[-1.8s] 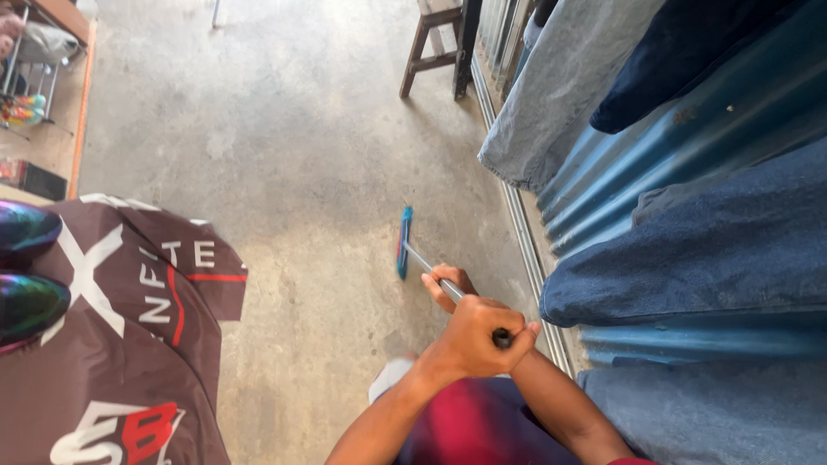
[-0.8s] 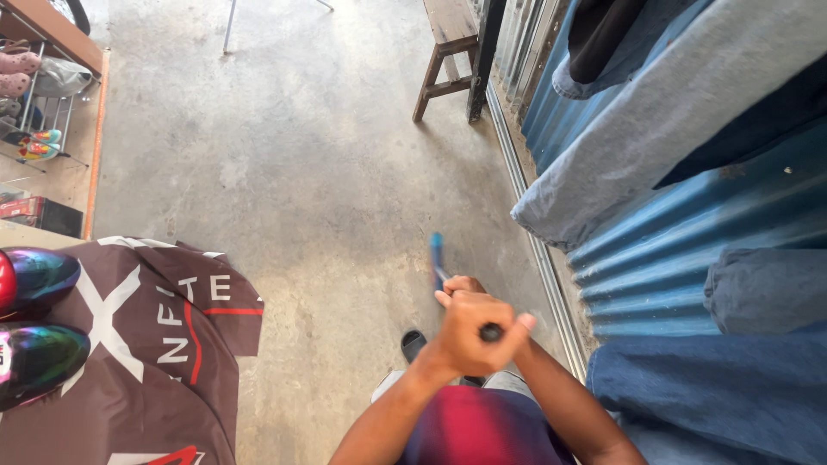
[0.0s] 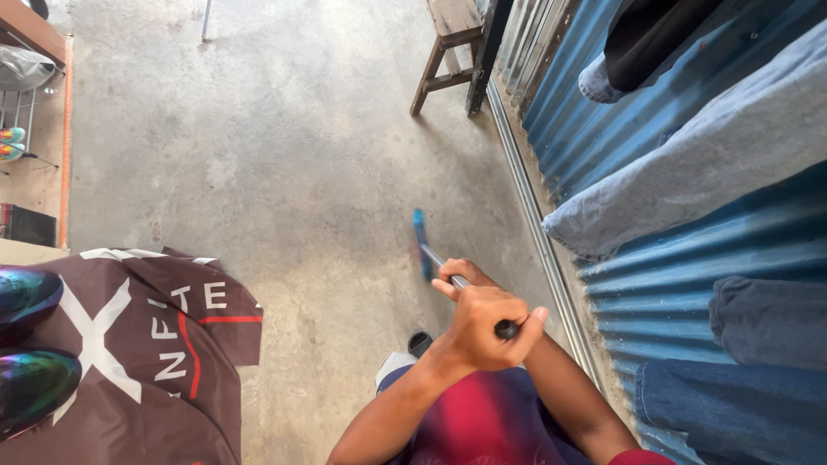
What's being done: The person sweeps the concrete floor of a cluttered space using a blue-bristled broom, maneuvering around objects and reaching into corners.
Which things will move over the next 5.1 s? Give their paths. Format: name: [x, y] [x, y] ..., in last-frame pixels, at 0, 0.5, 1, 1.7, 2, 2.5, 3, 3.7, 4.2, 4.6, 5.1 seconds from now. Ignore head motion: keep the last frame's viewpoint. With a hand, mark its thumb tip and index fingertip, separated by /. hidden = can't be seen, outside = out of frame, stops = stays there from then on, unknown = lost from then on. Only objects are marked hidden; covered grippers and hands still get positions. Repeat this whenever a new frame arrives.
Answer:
blue-bristled broom: [434, 258] [496, 244] [477, 177] [419, 131] [443, 163] [348, 77] [429, 111] [407, 74] [326, 1] [358, 45] outside
left hand: [539, 310]/[511, 330] [498, 248]/[486, 267] [519, 186]/[503, 211] [472, 114]/[454, 134] [419, 110]/[403, 133] [380, 60]/[360, 82] [375, 66]/[363, 86] [374, 6]/[362, 29] outside outside/[311, 1] outside
right hand: [443, 293]/[448, 281] [472, 287]/[476, 282] [474, 232]/[470, 226] [428, 188]/[430, 190] [441, 192]/[445, 195] [367, 128]/[367, 121] [402, 160]/[408, 159] [412, 120]/[415, 121] [345, 56]/[345, 44] [373, 90]/[376, 92] [293, 52]/[292, 47]

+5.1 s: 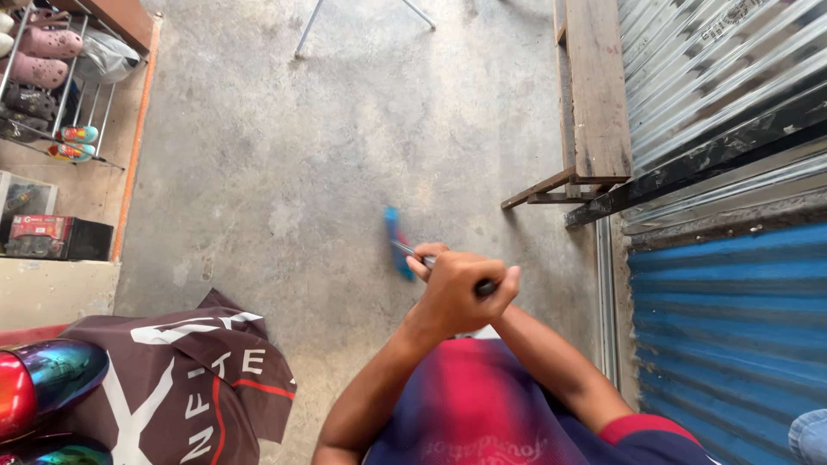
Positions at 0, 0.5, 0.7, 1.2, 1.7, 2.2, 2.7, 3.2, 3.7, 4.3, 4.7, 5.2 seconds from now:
blue-bristled broom: [411, 253] [475, 244] [448, 227] [438, 143] [449, 93] [526, 67] outside outside outside outside outside outside
left hand: [513, 271]/[491, 288] [401, 228]/[395, 260] [425, 224]/[416, 253] [457, 124]/[448, 155] [557, 59]/[547, 81] [500, 19]/[494, 45] outside outside outside outside outside outside
right hand: [423, 276]/[422, 265] [433, 257]/[435, 257] [416, 259]/[417, 254] [422, 182]/[419, 189] [445, 128]/[449, 121] [476, 126]/[478, 122] [449, 18]/[443, 25] [442, 49]/[444, 50] [464, 20]/[464, 20] outside [503, 14]/[508, 17] outside

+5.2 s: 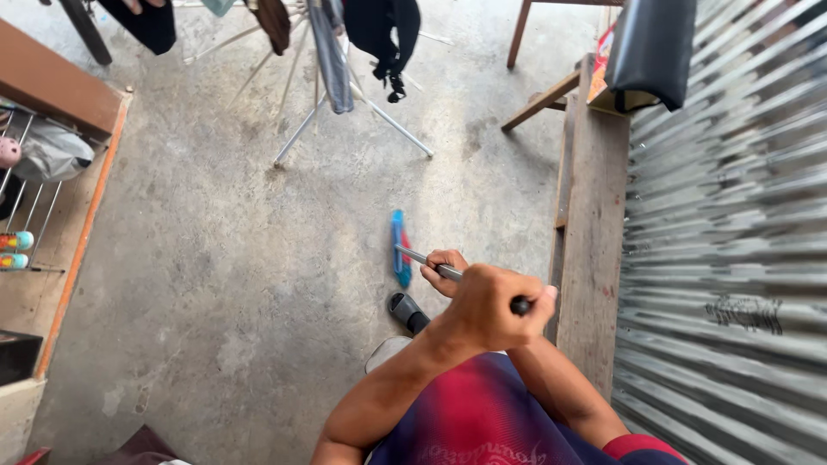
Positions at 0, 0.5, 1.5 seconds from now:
blue-bristled broom: [419, 258] [470, 230] [335, 204]
left hand: [548, 290]/[527, 309] [420, 223]/[412, 249] [356, 185]/[361, 216]
right hand: [433, 289]/[431, 280] [436, 242]/[435, 234] [361, 233]/[360, 226]

